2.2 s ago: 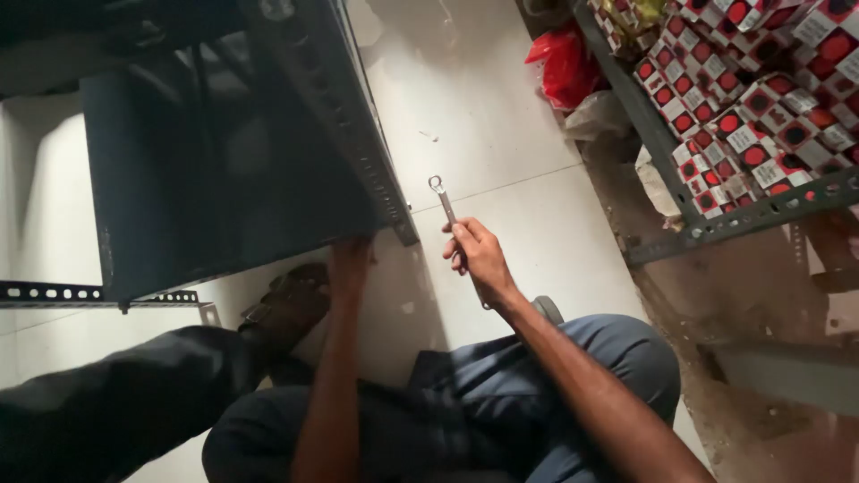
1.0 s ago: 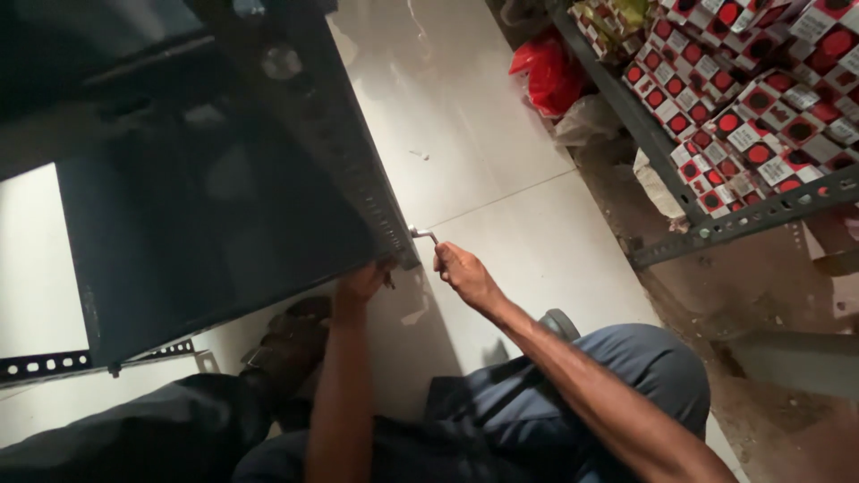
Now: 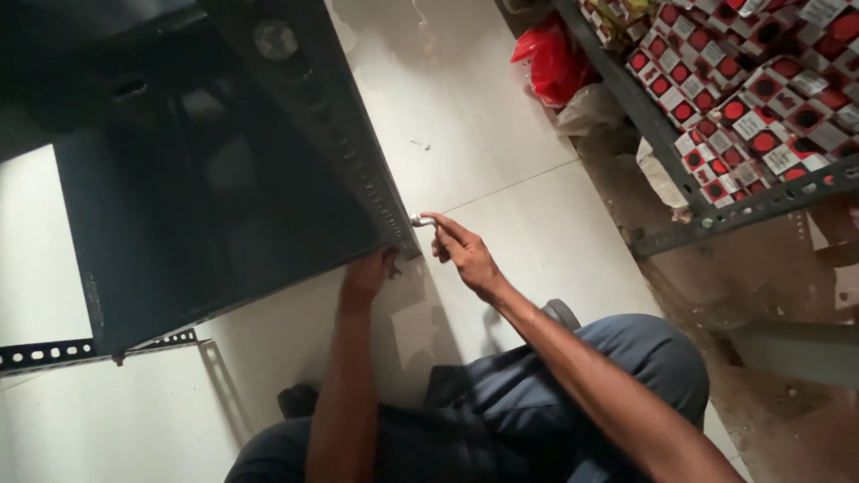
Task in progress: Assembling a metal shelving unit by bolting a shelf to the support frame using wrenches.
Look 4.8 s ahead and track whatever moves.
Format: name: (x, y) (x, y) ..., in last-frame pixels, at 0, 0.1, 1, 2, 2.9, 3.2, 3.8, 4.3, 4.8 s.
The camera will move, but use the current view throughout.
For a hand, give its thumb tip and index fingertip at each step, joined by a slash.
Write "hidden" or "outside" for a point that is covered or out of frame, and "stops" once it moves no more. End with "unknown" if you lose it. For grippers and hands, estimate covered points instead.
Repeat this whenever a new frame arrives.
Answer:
long offset ring spanner: (438, 235) (436, 234) (475, 271) (468, 276) (448, 235) (451, 232) (459, 264) (449, 223) (338, 13)
small open-end wrench: (392, 267) (393, 269) hidden hidden hidden hidden hidden hidden (163, 236)
left hand: (391, 253)/(395, 239) (397, 253)/(392, 237) (397, 249)/(392, 231) (396, 250)/(395, 229) (403, 253)/(395, 240) (402, 250)/(402, 231) (341, 256)/(351, 249) (218, 189)/(233, 172) (179, 132)/(209, 93)
right hand: (437, 233)/(422, 216) (437, 232)/(421, 215) (451, 226)/(437, 221) (436, 228)/(424, 227) (439, 229)/(425, 224) (441, 225)/(427, 221) (462, 230)/(449, 225) (395, 128)/(370, 73) outside

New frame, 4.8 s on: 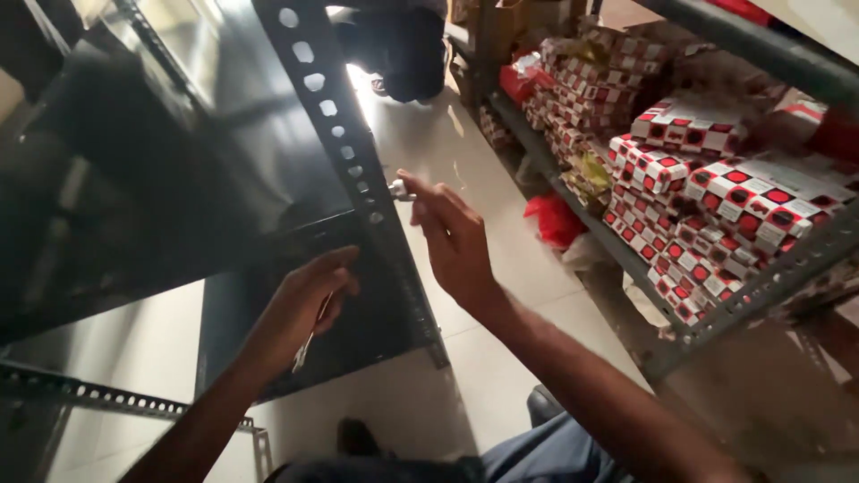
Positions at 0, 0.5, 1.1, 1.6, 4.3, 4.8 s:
long offset ring spanner: (432, 221) (419, 218) (462, 273) (405, 389) (487, 355) (487, 415)
small open-end wrench: (313, 329) hidden hidden outside hidden hidden
left hand: (340, 271)/(353, 252) (325, 304)/(339, 275) (72, 294)/(80, 250) outside unknown
right hand: (418, 205)/(403, 171) (422, 209)/(394, 165) (421, 199)/(408, 174) (340, 298)/(317, 235) (435, 256)/(408, 230) (449, 306)/(425, 302)

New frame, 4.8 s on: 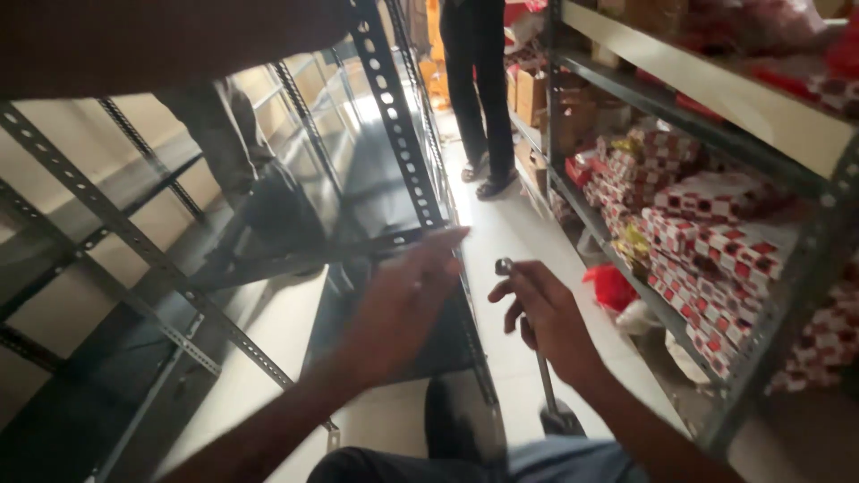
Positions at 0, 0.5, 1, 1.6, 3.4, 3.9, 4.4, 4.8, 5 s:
long offset ring spanner: (538, 349) (516, 344) (521, 352) (565, 380) hidden (326, 398) (326, 392) (308, 403) (295, 423)
small open-end wrench: hidden (449, 258) (472, 276) (526, 313) (372, 349) (307, 410) (302, 401) (276, 420) (253, 431)
left hand: (453, 260)/(463, 226) (475, 220)/(492, 185) (359, 178)/(349, 142) (279, 191)/(245, 158) outside outside outside outside outside
right hand: (518, 274)/(503, 275) (491, 286)/(482, 291) (484, 287)/(475, 285) (533, 322)/(525, 323) (368, 355)/(383, 357) (306, 416)/(318, 402) (297, 402)/(326, 382) (271, 418)/(295, 411) (252, 428)/(273, 426)

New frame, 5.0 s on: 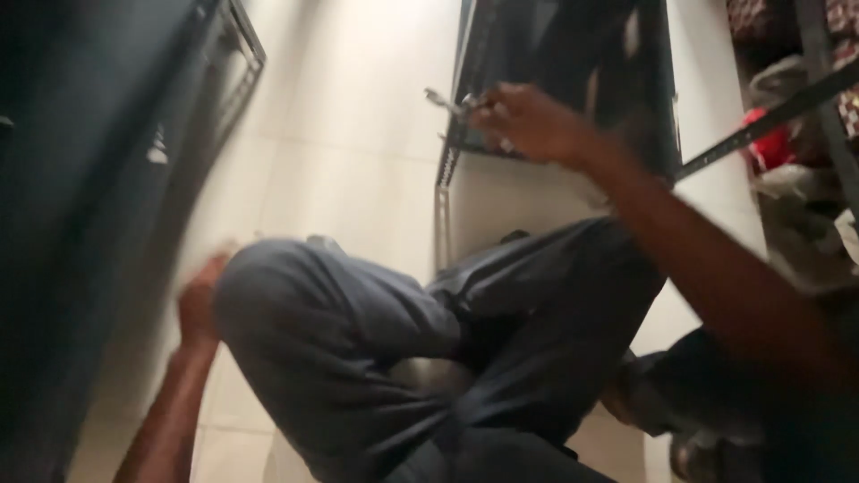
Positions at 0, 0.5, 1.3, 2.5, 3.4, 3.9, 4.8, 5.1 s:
long offset ring spanner: (526, 131) (484, 207) (519, 168) (499, 175) (514, 132) (497, 161) (512, 135) (515, 154)
small open-end wrench: (462, 114) (446, 141) (441, 167) (445, 141) (444, 142) (444, 141) (438, 147) (437, 149)
left hand: (244, 272)/(233, 251) (447, 117)/(463, 133) (457, 149)/(459, 157) (461, 131)/(462, 137) (453, 141)/(464, 143) (457, 136)/(465, 139) (447, 136)/(457, 143) (447, 138)/(458, 144)
right hand: (476, 112)/(478, 118) (463, 138)/(448, 140) (488, 161)/(484, 151) (483, 170)/(476, 164) (471, 144)/(473, 146) (485, 157)/(480, 149) (468, 148)/(473, 138) (477, 143)/(484, 149)

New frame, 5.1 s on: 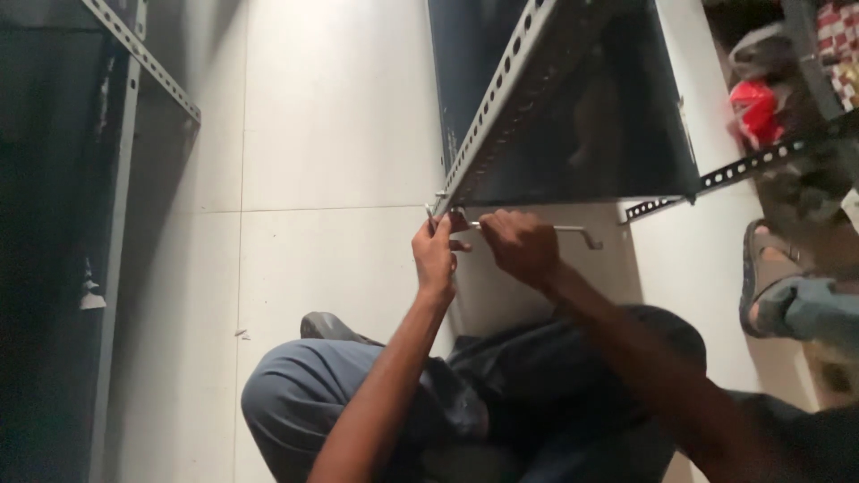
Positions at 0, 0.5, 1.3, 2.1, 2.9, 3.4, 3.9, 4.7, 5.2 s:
long offset ring spanner: (532, 228) (520, 230) (512, 230) (533, 206) (535, 214) (530, 227) (450, 233) stops
small open-end wrench: (434, 227) (432, 224) (434, 221) (449, 242) (446, 243) (432, 223) (423, 172) (431, 172) (441, 179)
left hand: (444, 213)/(456, 215) (449, 209)/(457, 211) (451, 210)/(457, 213) (448, 210)/(460, 211) (449, 230)/(457, 214) (445, 202)/(451, 210) (444, 170)/(442, 180) (449, 176)/(445, 186) (449, 187)/(442, 185)
right hand: (484, 221)/(493, 225) (483, 224)/(479, 220) (478, 225)/(499, 234) (481, 216)/(501, 221) (484, 218)/(514, 226) (492, 227)/(501, 227) (436, 210)/(427, 215) (433, 228)/(432, 229) (436, 244)/(431, 240)

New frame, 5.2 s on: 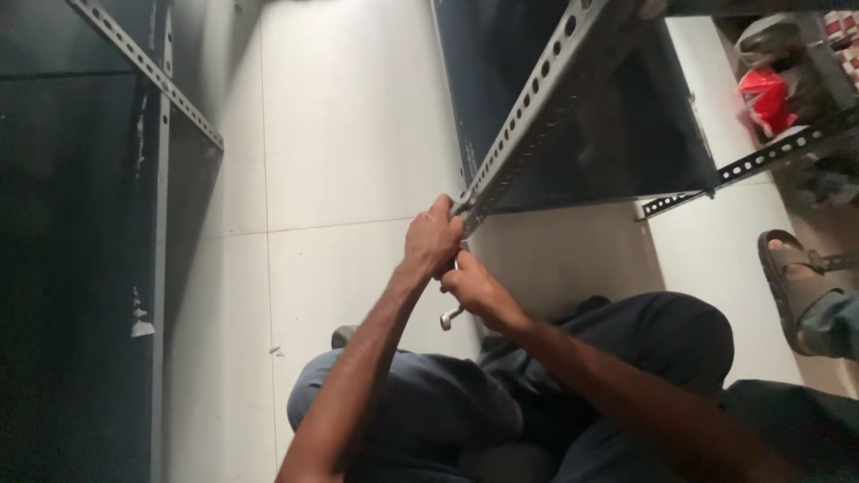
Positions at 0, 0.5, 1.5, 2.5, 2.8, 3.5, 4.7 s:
long offset ring spanner: (456, 268) (451, 273) (458, 239) (460, 238) (461, 240) (465, 235) (468, 256)
small open-end wrench: (447, 212) (458, 218) (447, 188) (448, 194) (449, 192) (454, 183) (429, 198)
left hand: (456, 217)/(449, 215) (455, 223)/(456, 204) (455, 189)/(450, 198) (458, 203)/(455, 210) (459, 203)/(458, 207) (461, 194)/(460, 193) (462, 188)/(454, 173)
right hand: (448, 279)/(443, 274) (439, 276)/(433, 254) (444, 244)/(452, 248) (453, 241)/(445, 235) (451, 239)/(450, 238) (457, 229)/(457, 234) (470, 267)/(453, 253)

